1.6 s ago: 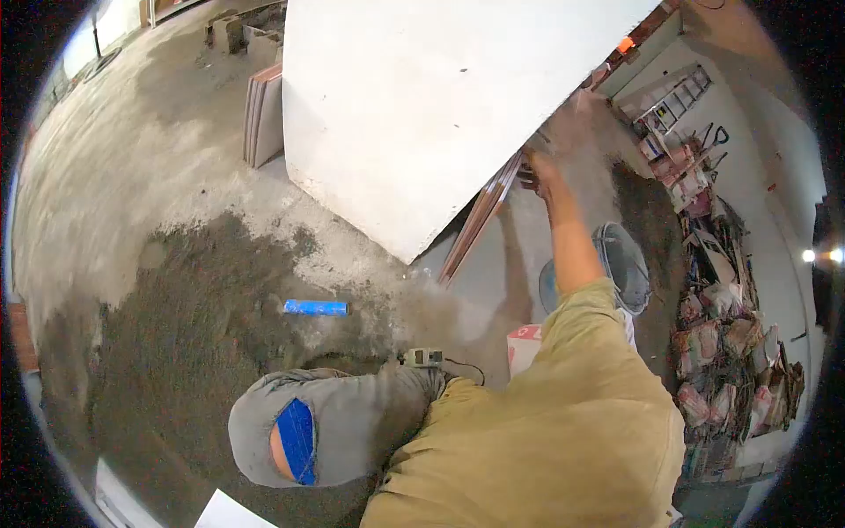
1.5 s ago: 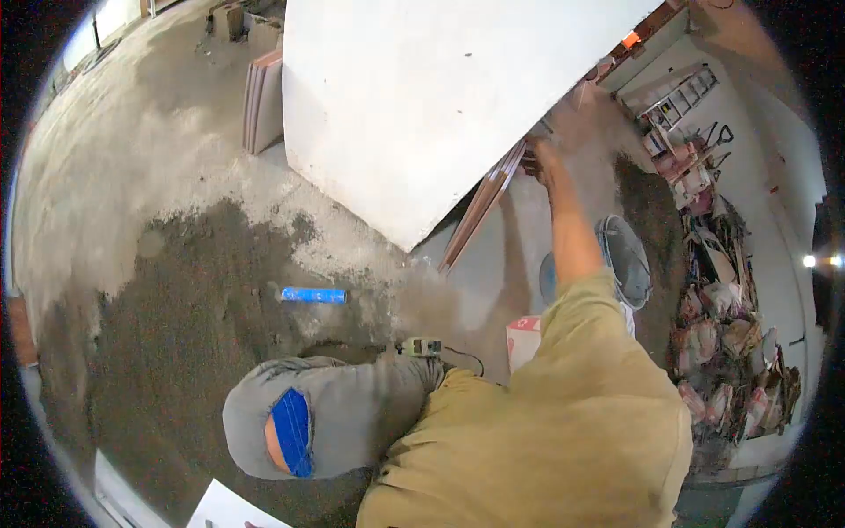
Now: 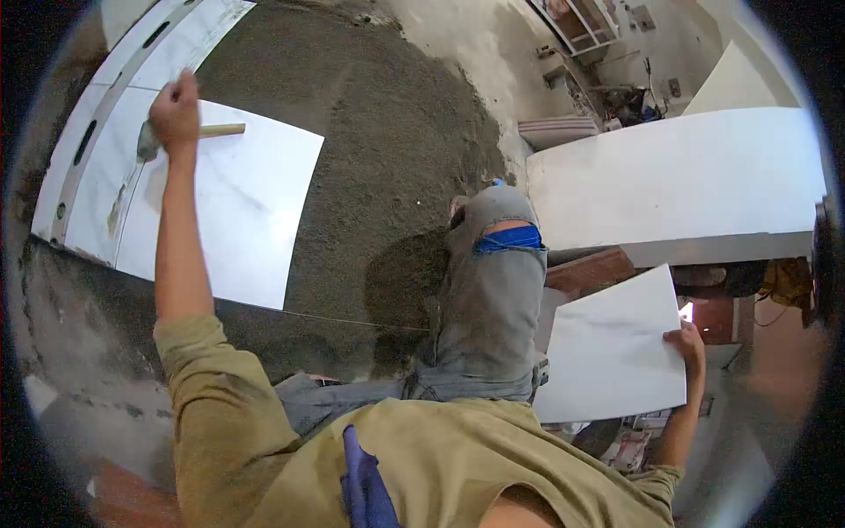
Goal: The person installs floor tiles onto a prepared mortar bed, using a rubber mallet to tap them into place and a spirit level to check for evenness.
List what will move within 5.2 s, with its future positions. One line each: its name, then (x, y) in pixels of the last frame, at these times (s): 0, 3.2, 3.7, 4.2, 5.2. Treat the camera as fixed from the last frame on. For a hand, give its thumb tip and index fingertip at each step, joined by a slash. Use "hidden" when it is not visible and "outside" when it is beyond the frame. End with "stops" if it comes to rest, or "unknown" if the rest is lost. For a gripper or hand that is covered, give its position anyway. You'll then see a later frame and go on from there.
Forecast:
white marble-look floor tile: (615, 354) outside outside outside (341, 47)
left hand: (193, 69)/(190, 86) (527, 44)/(524, 45) (530, 39)/(525, 37) outside (366, 108)/(336, 103)

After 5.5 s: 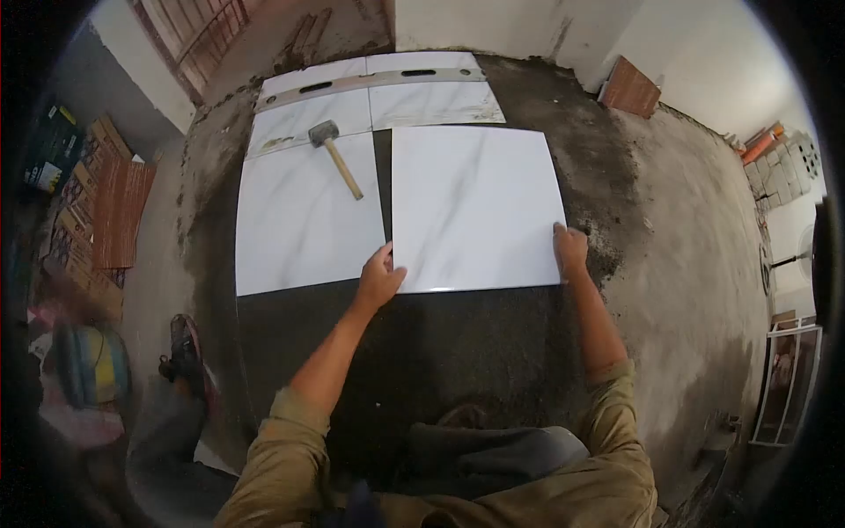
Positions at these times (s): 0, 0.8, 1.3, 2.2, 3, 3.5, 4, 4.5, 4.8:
white marble-look floor tile: (475, 207) (457, 193) (453, 194) (453, 195) (451, 191) (454, 189) (449, 195) (455, 187) (455, 187)
rubber mallet with wooden handle: (337, 157) (337, 157) (337, 157) (337, 157) (337, 157) (337, 157) (336, 154) (485, 183) (500, 186)
left hand: (403, 271)/(395, 248) (395, 247)/(384, 233) (398, 246)/(388, 230) (401, 273)/(385, 228) (391, 232)/(387, 204) (389, 234)/(387, 205) (357, 178)/(354, 169) (471, 212)/(466, 211) (458, 222)/(459, 178)
right hand: (558, 227)/(558, 237) (534, 196)/(538, 205) (531, 197)/(535, 207) (530, 200)/(543, 206) (532, 208)/(539, 210) (531, 209)/(538, 207) (536, 205)/(539, 205) (475, 191)/(480, 195) (503, 198)/(509, 195)

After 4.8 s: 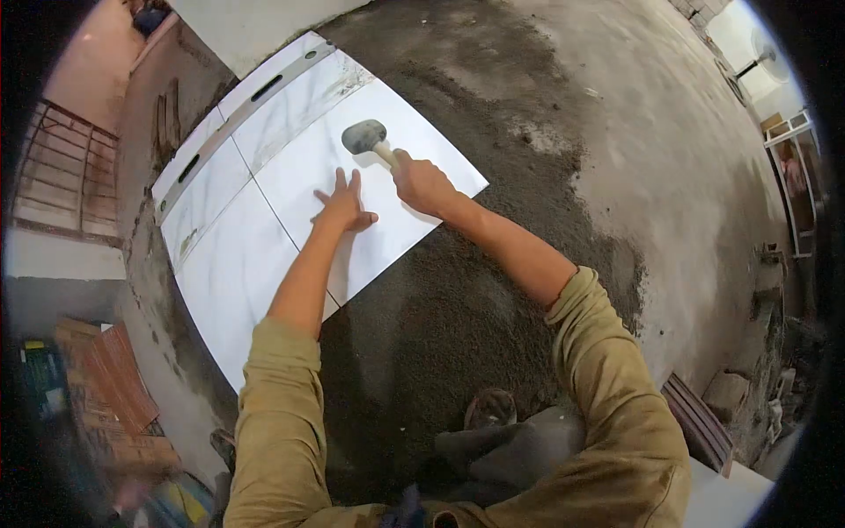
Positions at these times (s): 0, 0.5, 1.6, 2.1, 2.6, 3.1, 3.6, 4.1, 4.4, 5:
rubber mallet with wooden handle: (389, 158) (383, 133) (343, 131) (361, 113) (373, 105) (344, 123) (359, 115) (360, 116) (363, 114) (372, 123)
left hand: (374, 220)/(349, 173) (370, 219)/(354, 157) (359, 197)/(340, 142) (362, 194)/(335, 141) (365, 190)/(336, 142) (363, 187)/(338, 141) (362, 189)/(337, 141) (363, 188)/(336, 140) (328, 179)/(292, 159) (313, 254)/(280, 212)
right hand: (398, 172)/(405, 163) (390, 144)/(396, 137) (346, 137)/(356, 135) (367, 120)/(373, 119) (379, 115)/(386, 113) (352, 134)/(359, 128) (366, 122)/(373, 120) (369, 125)/(375, 122) (367, 125)/(373, 119) (367, 131)/(374, 129)

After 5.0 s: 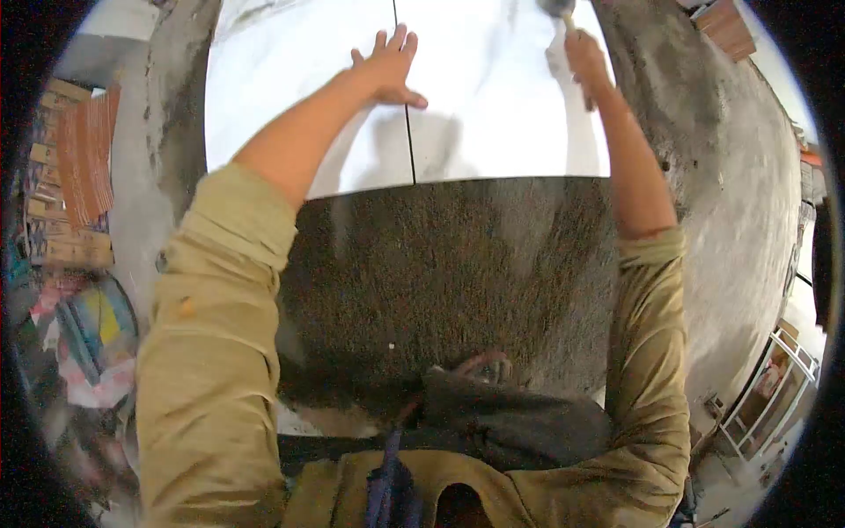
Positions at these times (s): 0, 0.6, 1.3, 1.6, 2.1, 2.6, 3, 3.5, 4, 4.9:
rubber mallet with wooden handle: (572, 33) (533, 12) (528, 17) (535, 21) (543, 106) (496, 16) (518, 13) (551, 17) (582, 20) (536, 23)
left hand: (420, 103)/(411, 34) (495, 42)/(464, 4) (498, 47)/(477, 7) stops
right hand: (566, 36)/(567, 39) (543, 28)/(548, 27) (545, 26)/(549, 29) (541, 38)/(544, 37) (549, 108)/(532, 116) (502, 31)/(519, 27) (536, 25)/(542, 30) (567, 32)/(569, 39) (592, 35)/(594, 41) (553, 48)/(555, 48)

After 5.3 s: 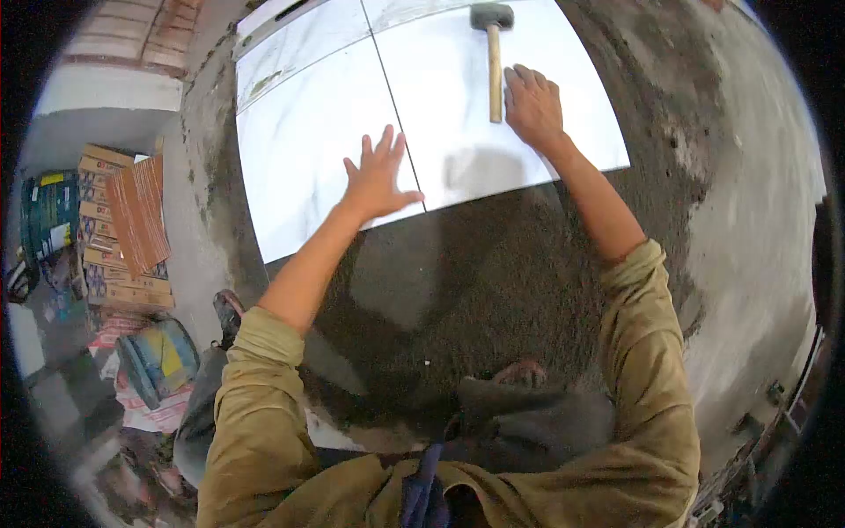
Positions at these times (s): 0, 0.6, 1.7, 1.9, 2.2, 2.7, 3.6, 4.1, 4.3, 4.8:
long metal spirit level: (280, 21) outside (440, 203) (435, 215) (453, 247) (412, 238) (391, 246) (397, 237) (410, 214) (233, 50)
left hand: (420, 197)/(399, 135) (316, 12)/outside (377, 217)/(371, 184) (380, 223)/(372, 193) (371, 236)/(369, 197) (299, 249)/(294, 230) (301, 236)/(299, 225) (298, 229)/(295, 224) (296, 241)/(291, 229) (267, 171)/(264, 166)
right hand: (512, 89)/(511, 68) (506, 84)/(507, 58) (701, 136)/(693, 129) (687, 137)/(682, 133) (635, 137)/(637, 136) (629, 138)/(632, 142) (635, 138)/(635, 139) (636, 140)/(636, 134) (668, 143)/(668, 140) (645, 117)/(647, 116)

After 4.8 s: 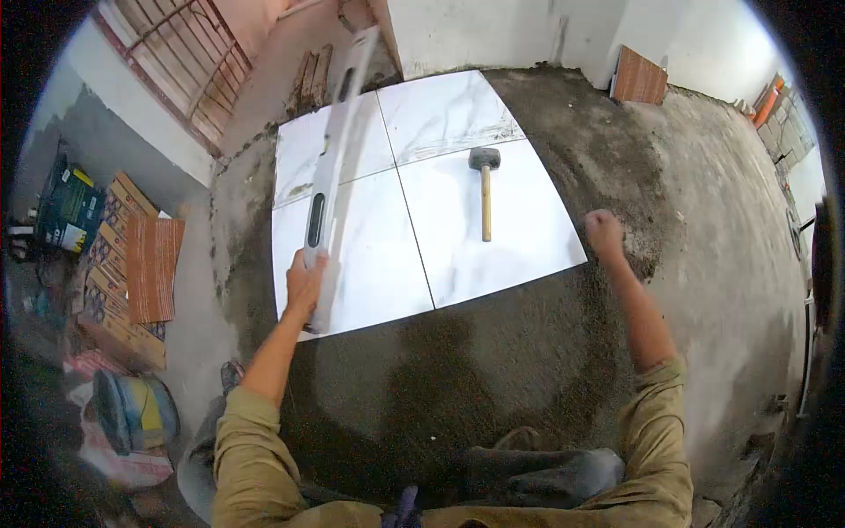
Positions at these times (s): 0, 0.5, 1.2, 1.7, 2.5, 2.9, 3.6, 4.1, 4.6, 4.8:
long metal spirit level: (333, 152) (348, 161) (389, 117) (397, 114) stops
left hand: (323, 254)/(314, 252) (312, 248)/(294, 230) (315, 153)/(320, 138) (382, 199)/(390, 182) (330, 212)/(337, 192) (324, 206)/(332, 186) (316, 207)/(324, 188) (271, 163)/(281, 160) (375, 322)/(398, 303) (412, 330)/(431, 306)
right hand: (591, 218)/(593, 218) (484, 222)/(504, 216) (453, 250)/(469, 240) (318, 407)/(332, 423) (321, 339)/(338, 333) (281, 348)/(291, 343) (325, 327)/(327, 328) (331, 328)/(337, 326) (328, 337)/(328, 331) (333, 338)/(332, 334)

